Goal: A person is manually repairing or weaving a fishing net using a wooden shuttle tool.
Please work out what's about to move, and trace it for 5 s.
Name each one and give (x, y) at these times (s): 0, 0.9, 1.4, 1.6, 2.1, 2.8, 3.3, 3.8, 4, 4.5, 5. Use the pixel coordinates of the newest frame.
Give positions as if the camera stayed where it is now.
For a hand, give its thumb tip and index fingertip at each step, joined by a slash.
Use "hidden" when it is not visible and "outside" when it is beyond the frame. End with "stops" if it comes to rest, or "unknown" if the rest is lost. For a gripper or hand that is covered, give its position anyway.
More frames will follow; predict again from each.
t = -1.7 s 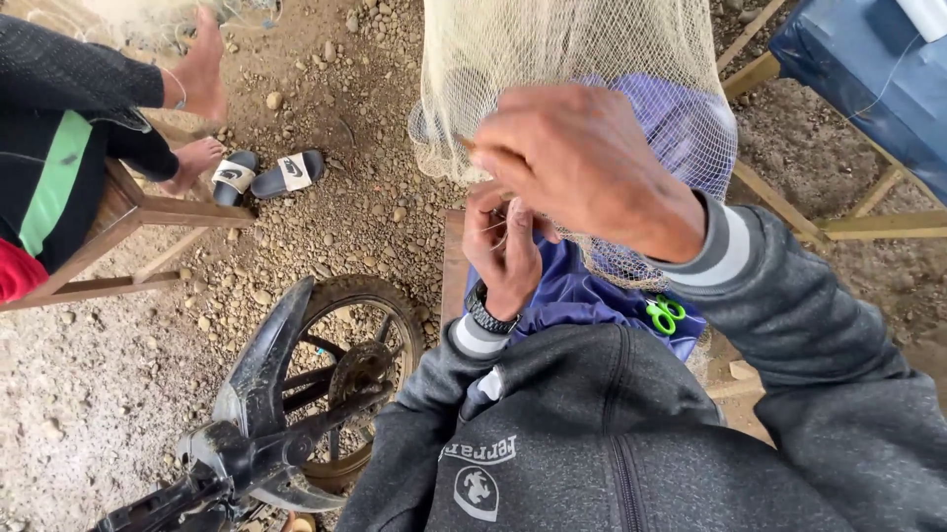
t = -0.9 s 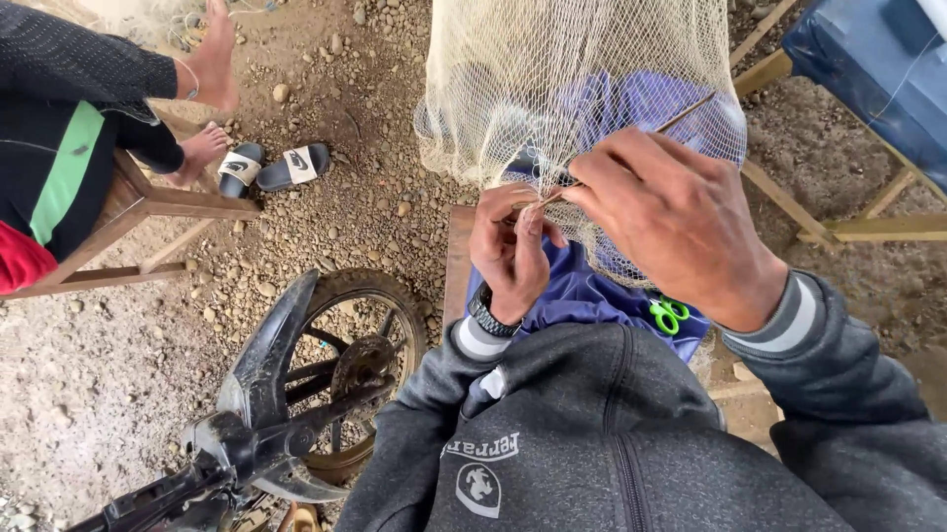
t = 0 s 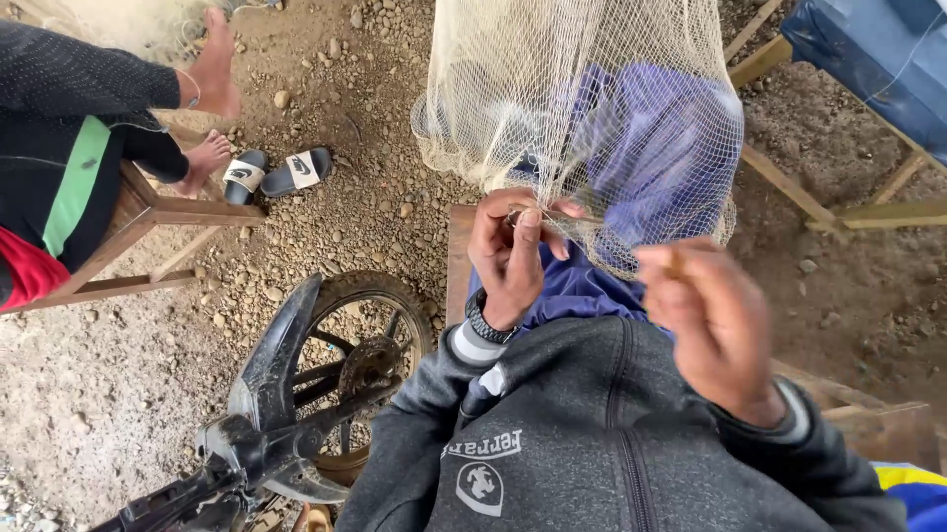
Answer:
cream fishing net: (574, 92) (584, 98) (577, 94) (578, 93) (528, 73) (550, 85) (543, 82) (572, 92) (575, 94) (562, 93) (550, 85)
pointed wooden netting shuttle: (673, 266) (584, 344) (561, 356) (492, 326) (548, 104) (589, 157) (569, 164) hidden hidden hidden hidden
flat wooden mesh gauge stick: (559, 217) (557, 224) (559, 213) (561, 196) (558, 190) (586, 195) (571, 187) (591, 200) (579, 199) (562, 209) hidden
left hand: (528, 214)/(537, 208) (533, 222)/(538, 219) (532, 208)/(537, 201) (554, 193)/(555, 190) (538, 189)/(541, 179) (547, 188)/(554, 186) (556, 190)/(558, 184) (539, 186)/(555, 187) (534, 192)/(539, 195) (527, 211)/(528, 205) (515, 189)/(526, 194)
right hand: (676, 285)/(644, 274) (575, 309)/(547, 300) (560, 312)/(536, 301) (507, 289)/(515, 274) (581, 83)/(606, 115) (618, 120)/(631, 137) (594, 123)/(606, 155) (437, 254)/(459, 246) (376, 367)/(392, 366) (389, 371)/(402, 369) (508, 222)/(532, 220)

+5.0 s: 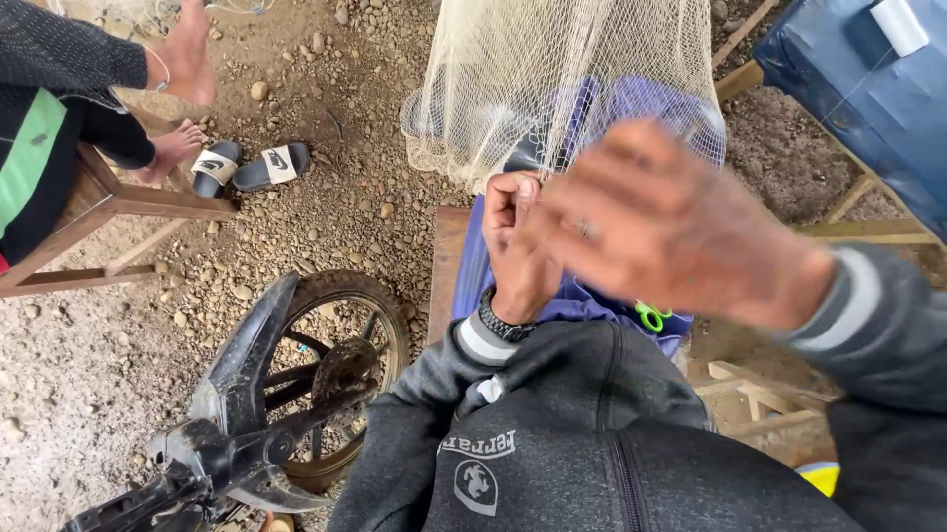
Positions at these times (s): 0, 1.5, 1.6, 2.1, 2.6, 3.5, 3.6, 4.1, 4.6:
cream fishing net: (567, 86) (551, 91) (551, 90) (573, 96) (578, 102) (573, 102) (574, 99) (578, 97) (573, 74)
pointed wooden netting shuttle: hidden (562, 167) (564, 166) hidden hidden hidden (588, 214) (563, 213) (513, 149)
flat wooden mesh gauge stick: hidden (557, 190) (561, 194) (581, 206) (573, 226) (562, 206) (561, 199) (565, 197) (544, 206)
left hand: (526, 188)/(536, 193) (528, 194)/(533, 188) (529, 194)/(534, 188) (540, 202)/(539, 194) (538, 228)/(545, 225) (521, 203)/(532, 205) (518, 196)/(530, 199) (524, 199)/(537, 196) (527, 202)/(531, 188)
right hand: (526, 218)/(551, 216) (569, 177)/(602, 163) (575, 161)/(592, 159) (457, 287)/(476, 298) (389, 382)/(385, 392) (556, 279)/(537, 256) (594, 236)/(584, 214) (576, 227)/(563, 217) (525, 156)/(533, 126)

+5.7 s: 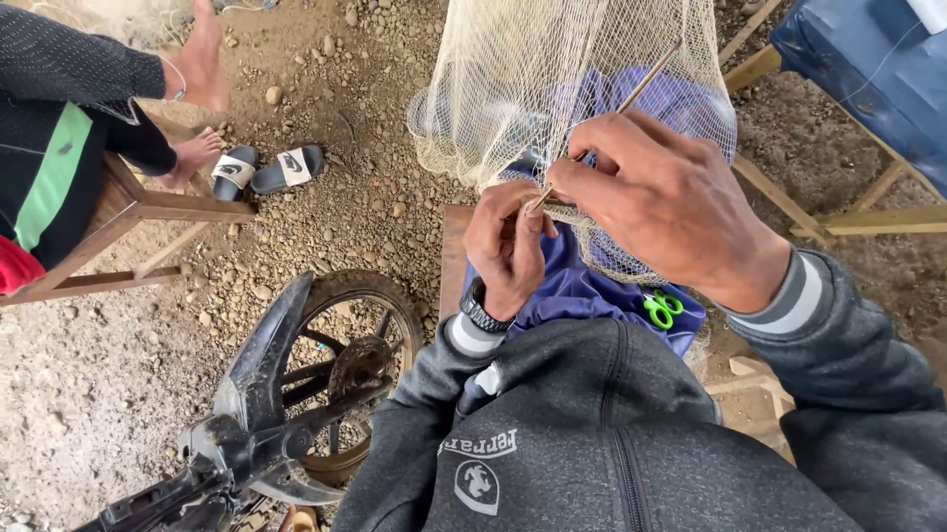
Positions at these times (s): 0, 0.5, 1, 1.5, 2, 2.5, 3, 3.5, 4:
cream fishing net: (570, 86) (567, 88) (584, 96) (578, 105) (574, 86) (573, 84) (571, 83) (563, 85) (569, 82)
pointed wooden netting shuttle: (618, 112) (569, 182) (568, 251) (557, 365) (618, 225) (588, 177) (601, 170) (643, 208) (524, 351)
flat wooden mesh gauge stick: (553, 207) (554, 211) (572, 227) (559, 247) (556, 195) (537, 169) (529, 166) (537, 159) (535, 147)
left hand: (529, 210)/(539, 195) (534, 209)/(539, 202) (548, 216)/(549, 214) (542, 237)/(552, 236) (510, 183)/(517, 185) (522, 165)/(523, 174) (497, 166)/(511, 138) (525, 154)/(546, 153) (521, 143)/(539, 133)
right hand: (568, 173)/(579, 181) (588, 221)/(581, 216) (577, 289)/(563, 257) (556, 327)/(527, 311) (591, 206)/(588, 189) (564, 169)/(547, 165) (573, 167)/(558, 168) (618, 193)/(616, 161) (532, 344)/(507, 323)

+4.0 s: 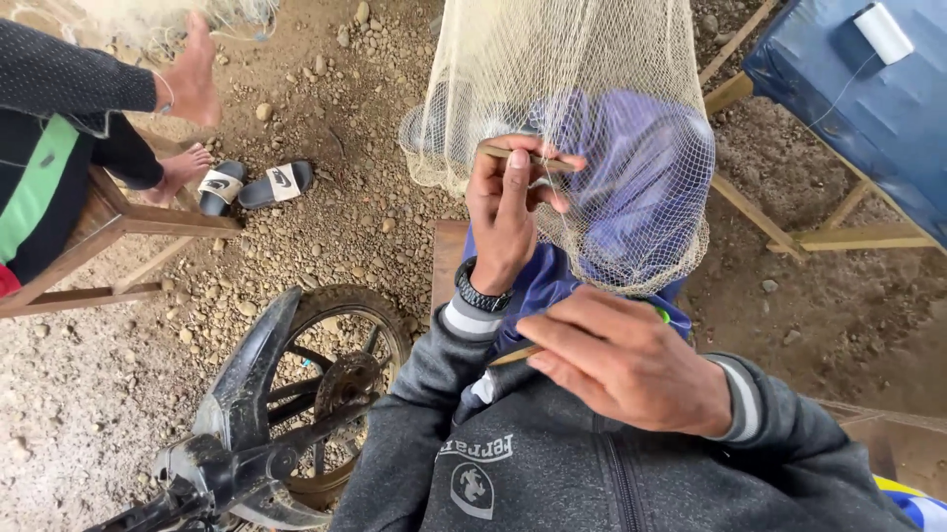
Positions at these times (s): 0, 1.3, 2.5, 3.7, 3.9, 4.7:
cream fishing net: (562, 96) (544, 92) (525, 92) (523, 85) (532, 67) (548, 103)
pointed wooden netting shuttle: (525, 353) (530, 35) (572, 131) (528, 147) (481, 157) (391, 353)
flat wooden mesh gauge stick: (530, 158) (536, 150) (543, 164) (526, 159) (525, 163) (521, 178)
left hand: (516, 153)/(533, 145) (514, 143)/(540, 125) (542, 168)/(547, 150) (535, 159)/(535, 153) (538, 170)/(516, 150) (518, 180)/(518, 175)
right hand: (533, 346)/(508, 326) (550, 41)/(556, 51) (596, 116)/(614, 125) (571, 147)/(547, 133) (508, 167)/(515, 146) (407, 343)/(414, 347)

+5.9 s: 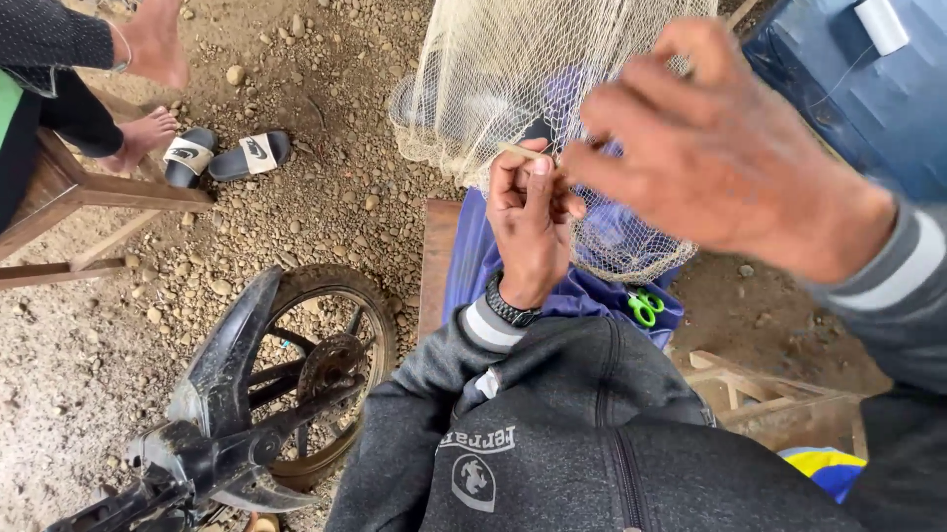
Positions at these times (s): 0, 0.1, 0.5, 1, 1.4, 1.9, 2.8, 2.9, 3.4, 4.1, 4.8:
cream fishing net: (540, 81) (540, 80) (536, 81) (546, 74) (578, 90) (570, 96) (576, 87) (574, 86) (565, 57) (572, 60) (566, 82)
pointed wooden netting shuttle: (557, 170) (573, 153) (569, 138) hidden hidden hidden (577, 193) (569, 186) (505, 141) hidden hidden
flat wooden mesh gauge stick: (536, 157) (548, 163) (546, 162) (511, 153) (549, 188) (535, 236) (527, 183) (526, 181) hidden hidden (527, 181)
left hand: (540, 169)/(537, 160) (543, 167)/(543, 155) (541, 166)/(539, 155) (539, 178)/(533, 169) (535, 189)/(537, 186) (523, 252)/(511, 239) (530, 195)/(522, 178) (535, 194)/(525, 178) (532, 187)/(530, 170) (531, 181)/(524, 159) (540, 193)/(531, 182)
right hand: (579, 135)/(588, 153) (608, 87)/(614, 129) (590, 91)/(612, 118) (521, 166)/(532, 155) (394, 376)/(399, 385) (389, 391)/(381, 388) (605, 195)/(598, 195) (598, 194)/(584, 180) (521, 158)/(522, 140) (560, 164)/(542, 156) (571, 216)/(548, 189)

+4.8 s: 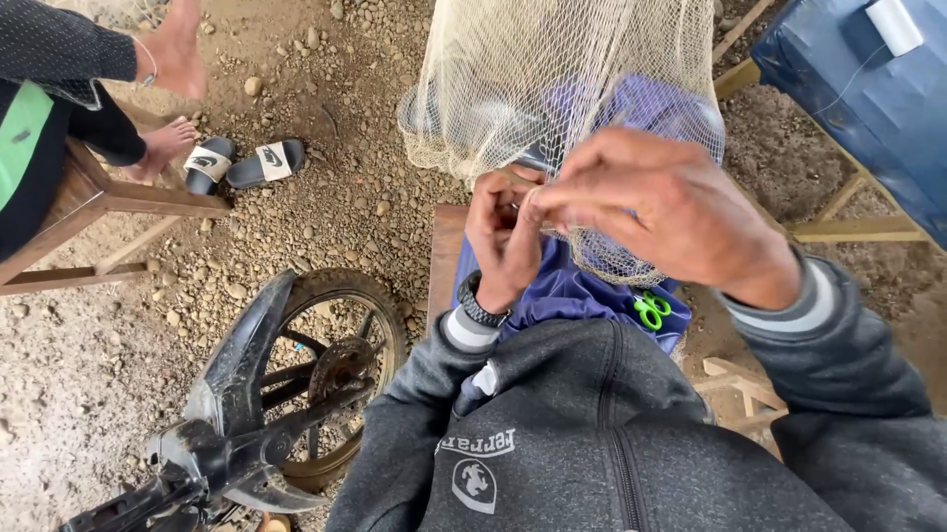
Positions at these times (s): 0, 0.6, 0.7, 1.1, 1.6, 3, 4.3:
cream fishing net: (562, 86) (582, 99) (578, 101) (575, 113) (574, 102) (565, 99) (577, 95)
pointed wooden netting shuttle: hidden (409, 448) (404, 451) (412, 426) (424, 423) hidden (621, 166)
flat wooden mesh gauge stick: (525, 182) (556, 221) (551, 228) (553, 243) (552, 220) (541, 199) (533, 171)
left hand: (538, 194)/(530, 183) (548, 225)/(541, 213) (547, 232)/(539, 224) (546, 248)/(538, 238) (542, 221)/(532, 212) (541, 204)/(524, 198) (545, 170)/(537, 164)
right hand: (566, 215)/(543, 189) (436, 413)/(406, 429) (430, 420)/(405, 433) (433, 417)/(412, 412) (446, 405)/(418, 401) (586, 219)/(574, 195) (582, 163)/(578, 168)

